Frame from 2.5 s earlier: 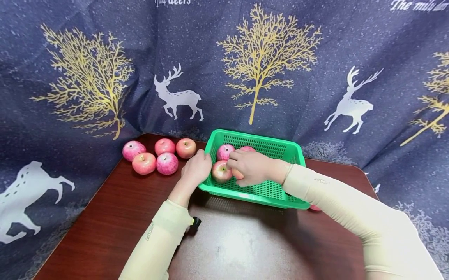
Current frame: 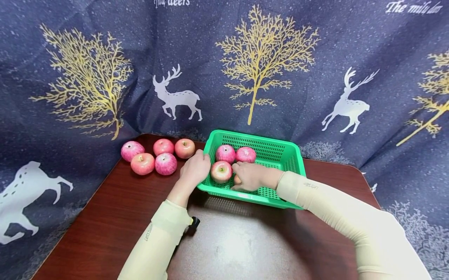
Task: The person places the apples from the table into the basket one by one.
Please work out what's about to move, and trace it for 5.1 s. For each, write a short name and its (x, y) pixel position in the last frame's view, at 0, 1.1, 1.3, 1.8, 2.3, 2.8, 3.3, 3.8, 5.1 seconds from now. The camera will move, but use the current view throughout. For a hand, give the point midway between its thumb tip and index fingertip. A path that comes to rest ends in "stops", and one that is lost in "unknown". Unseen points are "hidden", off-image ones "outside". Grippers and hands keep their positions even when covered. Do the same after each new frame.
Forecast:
right hand: (233, 183) (233, 187) (233, 186) (234, 180) (248, 164) (272, 153) (296, 154) (312, 158) (314, 169)

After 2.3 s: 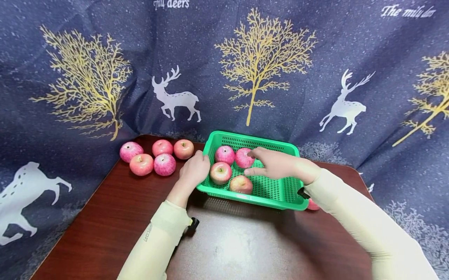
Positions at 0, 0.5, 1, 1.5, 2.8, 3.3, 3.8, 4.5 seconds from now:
right hand: (246, 164) (270, 154) (294, 155) (310, 159) (312, 169) (308, 174) (301, 182) (301, 189)

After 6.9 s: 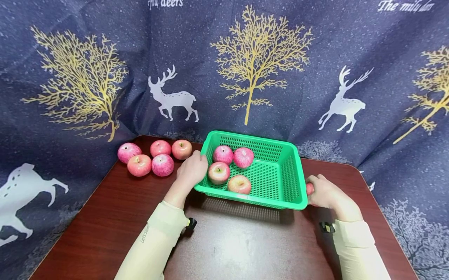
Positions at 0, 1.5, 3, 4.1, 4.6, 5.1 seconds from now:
red apple: (313, 190) (328, 169) (303, 159) (279, 145) (269, 147) (263, 154)
right hand: (305, 194) (324, 164) (296, 156) (270, 145) (261, 151) (256, 158)

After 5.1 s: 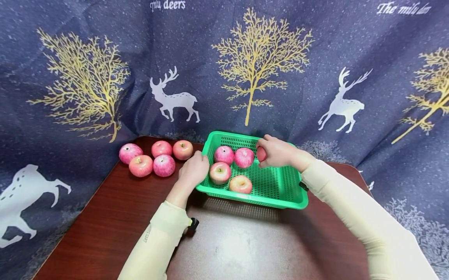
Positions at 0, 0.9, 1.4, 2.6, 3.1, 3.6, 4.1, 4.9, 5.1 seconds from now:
red apple: (264, 154) (260, 159) (260, 162) stops
right hand: (257, 158) (255, 166) (254, 165) (253, 163) (263, 150) (285, 143) (299, 149) (299, 160) (298, 162)

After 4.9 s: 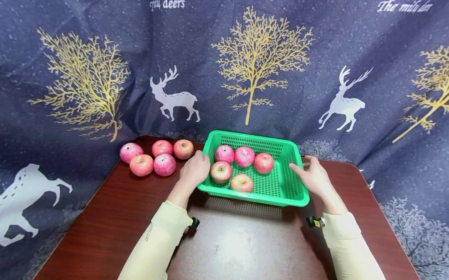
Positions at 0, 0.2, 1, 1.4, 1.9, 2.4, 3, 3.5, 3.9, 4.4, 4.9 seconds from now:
left hand: (204, 156) (203, 156) (205, 156) (205, 155) (196, 147) (182, 143) (171, 144) (172, 153) (172, 160) (171, 165) (171, 165)
right hand: (299, 159) (298, 161) (293, 169) stops

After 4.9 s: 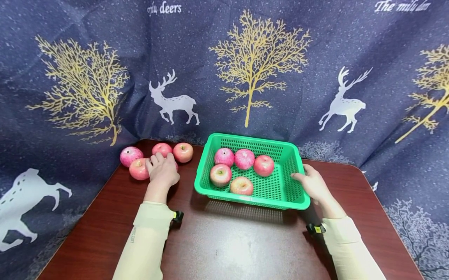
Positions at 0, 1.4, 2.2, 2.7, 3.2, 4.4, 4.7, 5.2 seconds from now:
mottled pink apple: (166, 166) (176, 161) (185, 153) (191, 147) (205, 142) (251, 153) (257, 158) (264, 168)
left hand: (171, 168) (180, 162) (186, 149) (193, 140) (209, 136) (255, 150) (263, 156) (269, 168)

